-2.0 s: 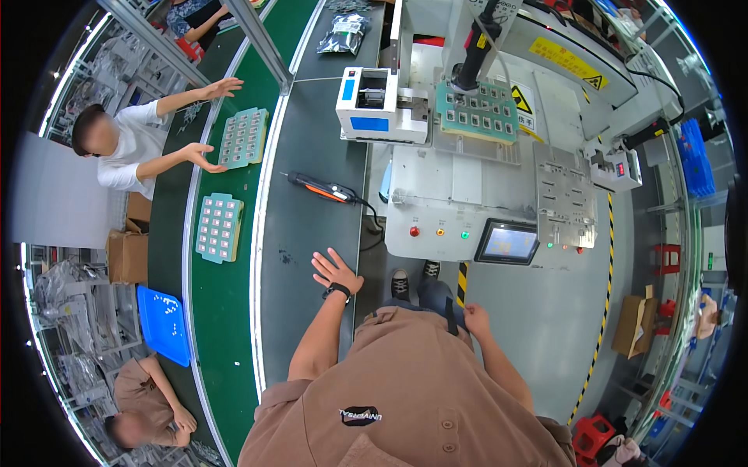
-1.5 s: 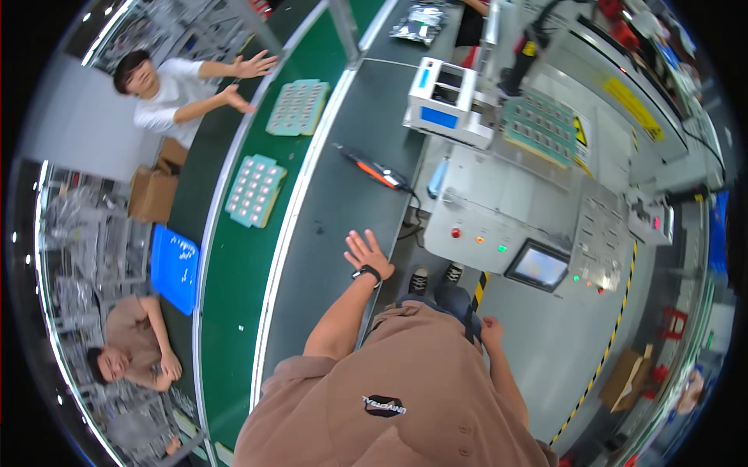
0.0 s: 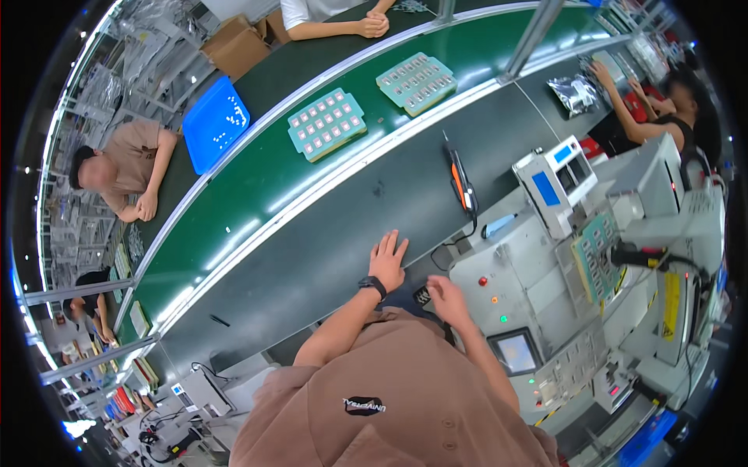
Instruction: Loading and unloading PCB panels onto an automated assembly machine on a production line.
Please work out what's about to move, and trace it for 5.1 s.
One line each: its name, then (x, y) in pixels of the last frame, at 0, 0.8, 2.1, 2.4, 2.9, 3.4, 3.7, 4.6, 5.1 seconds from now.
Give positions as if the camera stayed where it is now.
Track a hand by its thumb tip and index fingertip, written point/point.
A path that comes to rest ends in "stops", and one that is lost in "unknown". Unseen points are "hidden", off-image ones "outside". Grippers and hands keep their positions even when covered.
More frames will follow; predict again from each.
teal PCB panel tray: (416, 83) (414, 87) (368, 231) (363, 233) (364, 240) (346, 267) (344, 269) (540, 372) (611, 377)
left hand: (400, 266)/(406, 241) (396, 110)/(396, 113) (348, 192)/(348, 181) (378, 285)/(383, 284) (376, 280)/(375, 275) (317, 293)/(319, 289) (316, 288)/(318, 284) (472, 330)/(473, 324) (570, 340)/(565, 339)
right hand: (432, 288)/(432, 280) (445, 71)/(445, 71) (394, 274)/(391, 272) (396, 201)/(390, 196) (373, 203)/(369, 198) (376, 250)/(378, 246) (378, 252)/(377, 249) (519, 372)/(520, 363) (582, 381)/(580, 376)

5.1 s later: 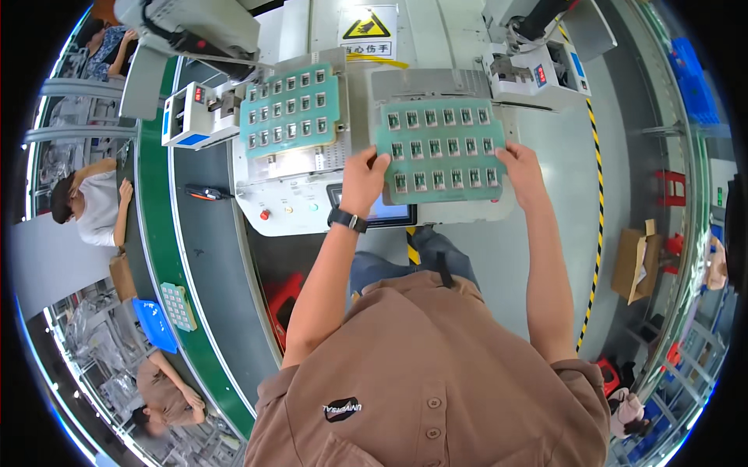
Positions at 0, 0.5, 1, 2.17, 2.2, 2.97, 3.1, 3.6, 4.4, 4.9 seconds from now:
teal PCB panel tray: (442, 148) (443, 132) (444, 135) (430, 74) stops
left hand: (387, 157)/(385, 162) (383, 143)/(375, 150) (385, 144)/(376, 148) (342, 292)/(344, 288) (346, 287)/(347, 282) (346, 289)/(349, 287) (352, 279)/(355, 275) (348, 289)/(351, 286) (350, 283)/(354, 280) (351, 282)/(355, 280)
right hand: (498, 151)/(491, 147) (486, 142)/(483, 144) (490, 142)/(487, 144) (445, 223)/(445, 195) (446, 223)/(445, 196) (474, 280)/(474, 277) (469, 268)/(469, 263) (473, 275)/(473, 271) (468, 271)/(469, 266) (468, 270)/(468, 266)

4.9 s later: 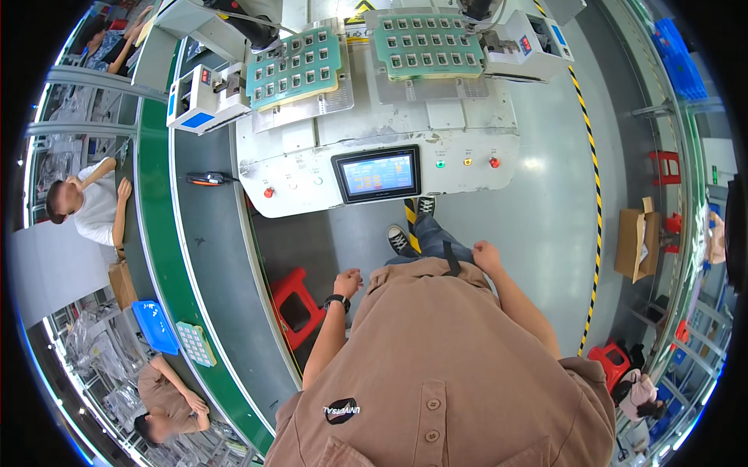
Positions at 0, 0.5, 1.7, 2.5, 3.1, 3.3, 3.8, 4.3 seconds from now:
left hand: (356, 273)/(360, 271) (356, 273)/(359, 270) (363, 275)/(364, 271) (362, 292)/(365, 290) (367, 291)/(366, 287) (381, 301)/(382, 298) (435, 311)/(438, 307) (382, 329)/(382, 324)
right hand: (475, 249)/(475, 246) (476, 249)/(475, 247) (477, 249)/(478, 245) (458, 232)/(458, 226) (408, 231)/(404, 227) (413, 221)/(408, 217) (372, 227)/(372, 227) (336, 266)/(334, 264)

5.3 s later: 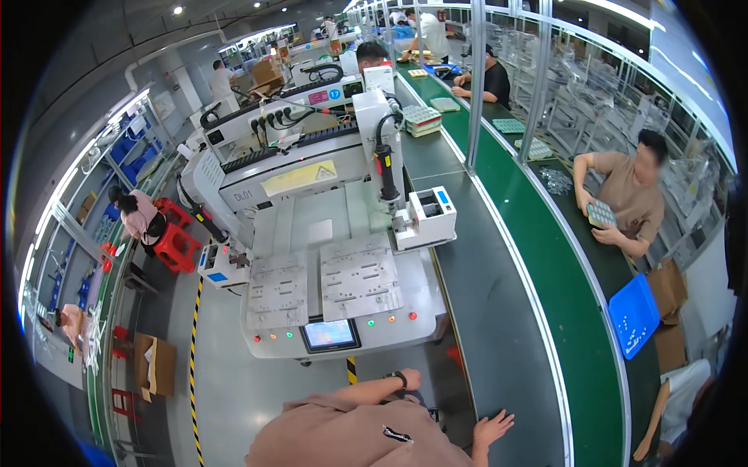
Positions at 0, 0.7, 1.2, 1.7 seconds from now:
left hand: (418, 383)/(417, 384) (476, 370)/(479, 367) (365, 399)/(411, 221) (331, 308)/(425, 149)
right hand: (488, 421)/(507, 412) (478, 420)/(505, 415) (493, 439)/(515, 442) (493, 434)/(515, 439)

